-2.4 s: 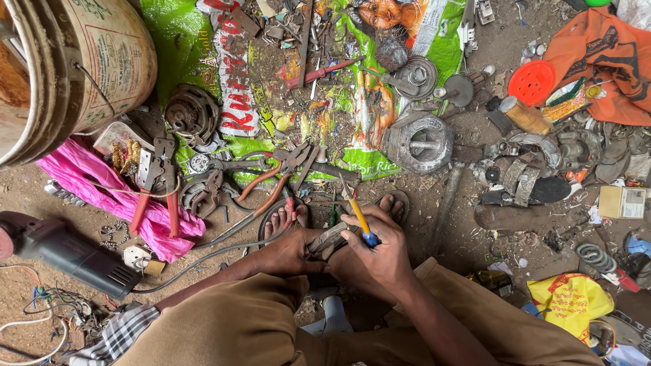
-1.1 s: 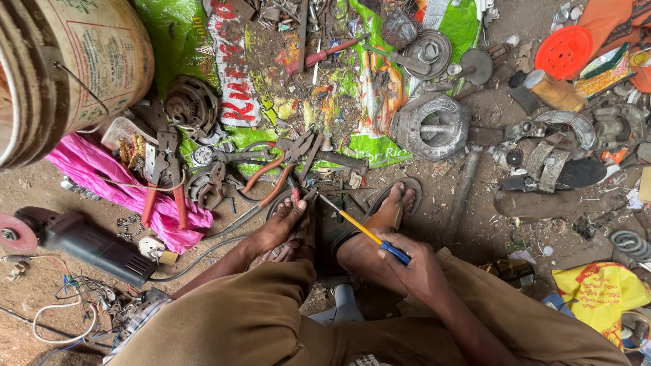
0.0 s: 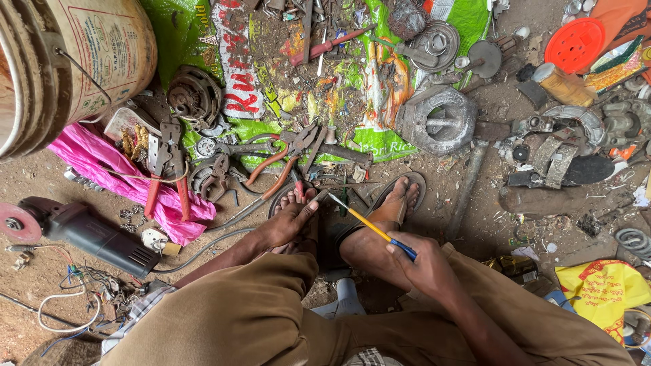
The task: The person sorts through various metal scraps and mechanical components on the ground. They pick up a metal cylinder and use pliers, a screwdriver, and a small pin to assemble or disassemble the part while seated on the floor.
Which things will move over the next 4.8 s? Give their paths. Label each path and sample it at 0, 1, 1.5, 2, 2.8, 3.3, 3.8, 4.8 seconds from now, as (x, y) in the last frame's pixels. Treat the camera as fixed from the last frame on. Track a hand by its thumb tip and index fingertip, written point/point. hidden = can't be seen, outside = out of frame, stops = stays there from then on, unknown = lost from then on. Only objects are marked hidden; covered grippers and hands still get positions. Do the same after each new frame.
yellow screwdriver with blue handle: (376, 230) (373, 231) (374, 232) (374, 231) (374, 226) (382, 222) (355, 200) (355, 189)
pink-handled pliers: (310, 205) (312, 207) (312, 206) (313, 205) (314, 208) (316, 205) (321, 210) (324, 199)
left hand: (313, 208)/(310, 215) (316, 212)/(313, 216) (316, 213)/(313, 216) (316, 213)/(314, 217) (316, 213)/(314, 217) (318, 210)/(317, 212) (325, 217)/(314, 218) (327, 207)/(321, 197)
right hand: (388, 248)/(388, 235) (388, 255)/(389, 243) (390, 253)/(393, 242) (389, 250)/(394, 237) (380, 232)/(384, 224) (370, 224)/(378, 221) (341, 199)/(343, 203) (343, 194)/(351, 187)

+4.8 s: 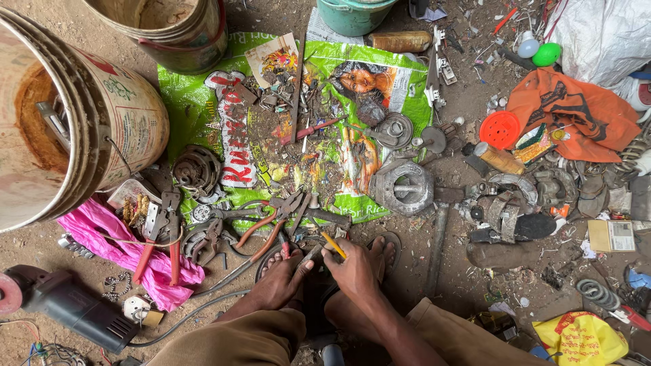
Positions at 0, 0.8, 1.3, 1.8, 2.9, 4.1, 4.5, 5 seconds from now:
yellow screwdriver with blue handle: (336, 247) (340, 240) (357, 207) outside (320, 202) (358, 228) stops
pink-handled pliers: (307, 258) (306, 252) (296, 249) (296, 242) (245, 266) (263, 260) (238, 269) (238, 269)
small metal part with brass pin: hidden hidden hidden hidden hidden hidden (285, 182) (247, 214)
left hand: (310, 265)/(305, 257) (308, 263)/(303, 253) (304, 254)/(306, 253) (298, 255)/(294, 253) (286, 263)/(292, 263) (268, 278)/(275, 244) (272, 254)/(268, 242) (238, 212)/(241, 209)
right hand: (325, 252)/(331, 246) (323, 246)/(329, 239) (345, 208)/(344, 203) (412, 16)/(417, 14) (307, 215)/(306, 207) (316, 200)/(316, 195) (285, 185)/(284, 180) (258, 221)/(258, 205)

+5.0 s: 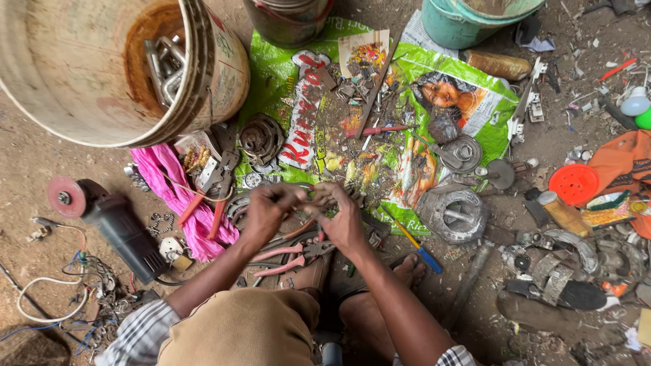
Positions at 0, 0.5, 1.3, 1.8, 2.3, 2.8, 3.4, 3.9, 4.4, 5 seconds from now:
pink-handled pliers: (297, 255) (297, 255) hidden hidden (326, 248) (315, 252) (317, 252) (319, 252) (341, 250) (358, 275)
small metal part with brass pin: (305, 198) (318, 213) (346, 244) (347, 234) hidden hidden hidden hidden hidden hidden
left hand: (301, 195)/(303, 193) (199, 127)/(176, 105) (340, 247)/(345, 238) (339, 237)/(341, 227) (306, 251)/(303, 245) (253, 144)/(252, 129) (247, 139)/(248, 129) (252, 134)/(249, 128) stops
right hand: (312, 208)/(316, 193) (311, 176)/(308, 175) (353, 249)/(358, 240) (356, 240)/(359, 236) (319, 251)/(326, 249) (335, 248)/(336, 248) (337, 248)/(336, 249) (338, 250)/(336, 254) (365, 247)/(359, 245) (363, 263)/(354, 257)

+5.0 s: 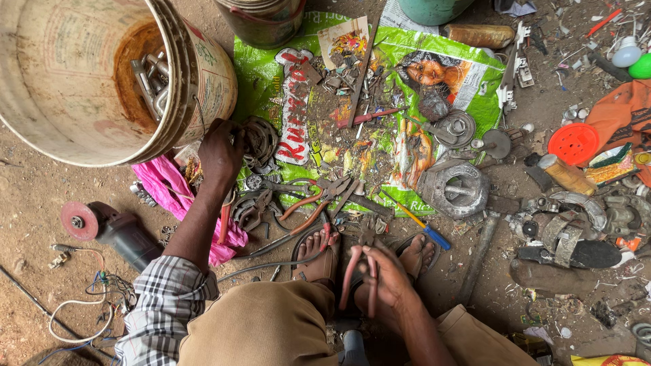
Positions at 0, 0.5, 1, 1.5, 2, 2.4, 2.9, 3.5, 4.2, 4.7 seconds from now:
pink-handled pliers: (363, 259) (358, 264) (398, 275) (391, 275) (393, 277) (392, 277) (399, 275) (395, 278) (396, 277) (404, 275)
small brass piece: hidden (244, 147) (353, 219) (359, 229) (360, 234) (352, 243) (357, 241) (352, 246) (356, 243) hidden
left hand: (241, 133)/(237, 129) (264, 142)/(264, 143) (349, 220)/(351, 217) (356, 231)/(358, 226) (353, 239)/(359, 229) (336, 246)/(347, 238) (348, 245)/(355, 234) (351, 238)/(335, 253) (347, 247)/(347, 243) (129, 96)/(121, 84)
right hand: (367, 247)/(358, 243) (360, 289)/(362, 248) (401, 313)/(389, 290) (392, 306)/(382, 289) (401, 310)/(398, 303) (402, 301)/(397, 285) (406, 298)/(400, 283) (402, 298)/(397, 284) (401, 296)/(395, 283) (412, 289)/(404, 280)

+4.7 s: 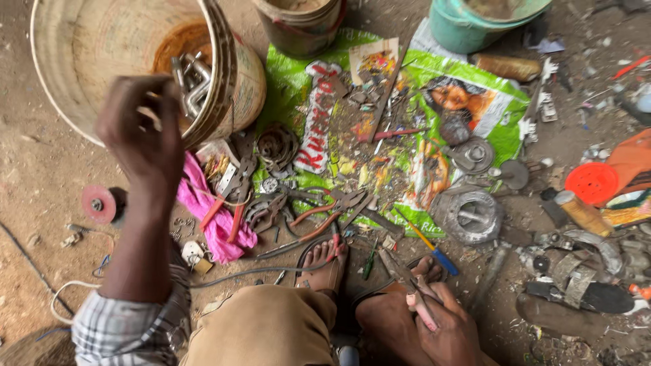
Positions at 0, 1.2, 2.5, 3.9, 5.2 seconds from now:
pink-handled pliers: (411, 290) (405, 283) (396, 241) (393, 251) (392, 255)
small flat brown scrap piece: hidden hidden (341, 82) (339, 84) (380, 207)
left hand: (171, 90)/(166, 78) (477, 41)/(467, 37) (340, 98)/(339, 93) (343, 96)/(337, 95) (380, 218)/(382, 206)
right hand: (418, 304)/(410, 295) (406, 292)/(400, 272) (393, 246)/(393, 233) (402, 224)/(407, 212) (388, 207)/(389, 197)

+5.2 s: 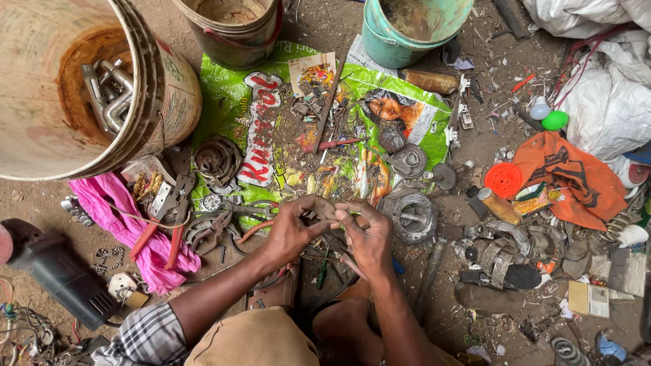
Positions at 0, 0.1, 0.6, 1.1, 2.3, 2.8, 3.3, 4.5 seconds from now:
pink-handled pliers: (346, 258) (346, 259) (347, 261) (343, 250) (379, 311) stops
small flat brown scrap piece: (331, 215) (332, 217) (335, 221) hidden outside hidden hidden hidden
left hand: (332, 225)/(332, 213) (333, 227)/(334, 212) (335, 231)/(335, 220) (297, 198)/(304, 191) (352, 180)/(351, 167) unknown
right hand: (338, 214)/(338, 204) (343, 216)/(344, 207) (348, 224)/(350, 212) (362, 236)/(355, 231) outside outside outside (339, 150)/(338, 145)

